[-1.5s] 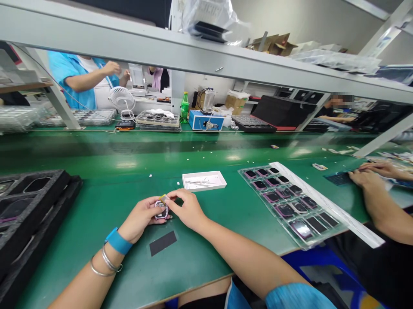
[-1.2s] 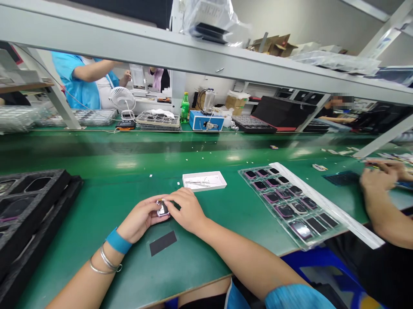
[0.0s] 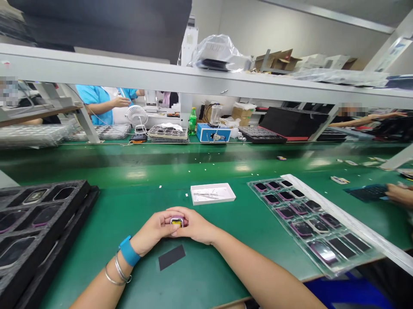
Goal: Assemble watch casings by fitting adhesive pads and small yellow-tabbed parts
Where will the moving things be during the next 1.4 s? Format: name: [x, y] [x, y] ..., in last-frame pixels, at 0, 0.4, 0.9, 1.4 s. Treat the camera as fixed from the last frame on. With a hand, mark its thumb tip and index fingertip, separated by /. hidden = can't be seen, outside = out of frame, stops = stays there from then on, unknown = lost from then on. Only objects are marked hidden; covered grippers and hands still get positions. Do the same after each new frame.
purple-rimmed watch casing: [176, 223] [175, 223] [175, 221] [148, 197]
left hand: [182, 226]/[186, 217] [182, 227]/[185, 220] [182, 226]/[184, 216] [153, 196]/[149, 187]
right hand: [171, 237]/[165, 212] [169, 233]/[165, 212] [171, 229]/[166, 210] [177, 216]/[175, 203]

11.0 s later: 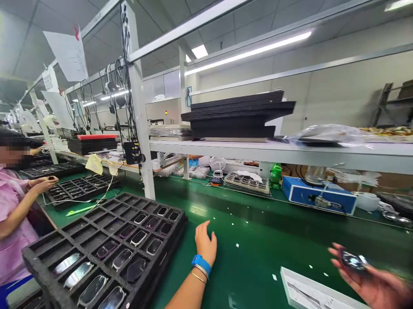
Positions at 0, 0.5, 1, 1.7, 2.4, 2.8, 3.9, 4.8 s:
purple-rimmed watch casing: hidden [167, 203] [155, 198] [155, 203] stops
left hand: [210, 231]/[211, 220] [215, 232]/[217, 227] [217, 229]/[216, 222] [216, 234]/[219, 226] [217, 234]/[221, 228] [218, 235]/[222, 229] [221, 229]/[219, 228] [237, 255]/[229, 234]

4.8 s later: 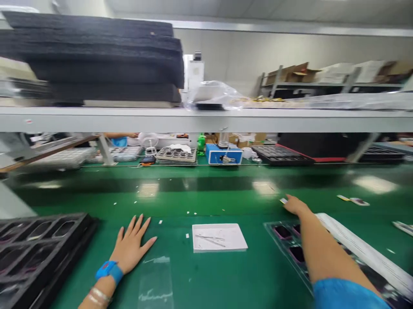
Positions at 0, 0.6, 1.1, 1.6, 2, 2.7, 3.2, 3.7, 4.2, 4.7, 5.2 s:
white watch casing with yellow-tabbed part: [284, 201] [238, 202] [133, 299] [117, 288] [130, 293] [145, 297] [149, 290] [148, 295] [148, 294] [148, 295] [151, 296]
left hand: [154, 237]/[150, 219] [143, 231]/[141, 215] [158, 263]/[172, 255] [145, 266]/[155, 240] [147, 277]/[156, 246] [154, 289]/[161, 237] [155, 284]/[161, 238] [155, 287]/[161, 239] [155, 286]/[161, 239] [155, 287]/[161, 239] [158, 292]/[163, 242]
right hand: [281, 197]/[284, 195] [236, 203]/[236, 203] [160, 272]/[163, 272] [161, 274]/[162, 269] [162, 272]/[159, 273] [157, 280]/[156, 282] [159, 278]/[158, 277] [157, 280]/[156, 279] [157, 279]/[157, 279] [155, 284]/[159, 280] [161, 284]/[160, 282]

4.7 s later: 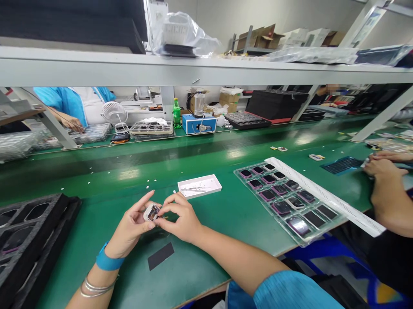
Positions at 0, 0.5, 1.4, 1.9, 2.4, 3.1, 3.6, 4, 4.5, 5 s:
white watch casing with yellow-tabbed part: [152, 214] [154, 215] [152, 214] [152, 212] [149, 209] [155, 213] [154, 211] [145, 207] [159, 214] [161, 219]
left hand: [156, 220]/[154, 192] [159, 223]/[155, 193] [156, 220]/[153, 192] [156, 218]/[153, 191] [148, 211]/[149, 189] [157, 217]/[154, 191] [155, 212]/[154, 190] [145, 208]/[146, 189] [162, 214]/[164, 202] [167, 215]/[169, 208]
right hand: [155, 219]/[158, 216] [161, 219]/[159, 217] [158, 217]/[157, 216] [158, 216]/[156, 215] [175, 193]/[174, 195] [164, 208]/[162, 211] [162, 209]/[161, 208] [157, 222]/[159, 219] [164, 208]/[158, 206] [162, 207]/[158, 205]

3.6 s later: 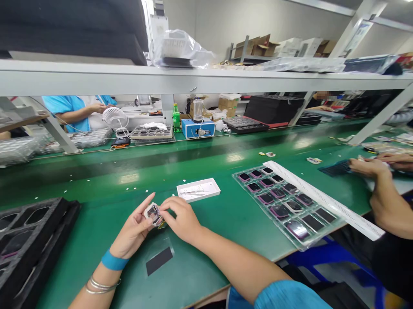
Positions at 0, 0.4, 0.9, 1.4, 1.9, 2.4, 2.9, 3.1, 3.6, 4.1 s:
white watch casing with yellow-tabbed part: [153, 215] [144, 211] [158, 218] [160, 223] [139, 212] [148, 220] stops
clear sheet with black adhesive pads: [159, 261] [159, 261] [159, 261] [159, 261] [157, 257] [156, 238] [155, 239] [155, 240] [152, 239] [156, 239]
left hand: [154, 216]/[153, 194] [145, 211]/[145, 193] [162, 218]/[164, 206] [166, 219]/[168, 212] [144, 209]/[144, 203] [153, 217]/[156, 211] stops
right hand: [162, 213]/[160, 212] [156, 226]/[158, 223] [163, 212]/[157, 210] [162, 211]/[157, 209] [158, 235]/[148, 221] [166, 229]/[163, 231] [166, 229]/[164, 232] [164, 228]/[164, 230] [164, 222]/[164, 225] [164, 230]/[164, 228]

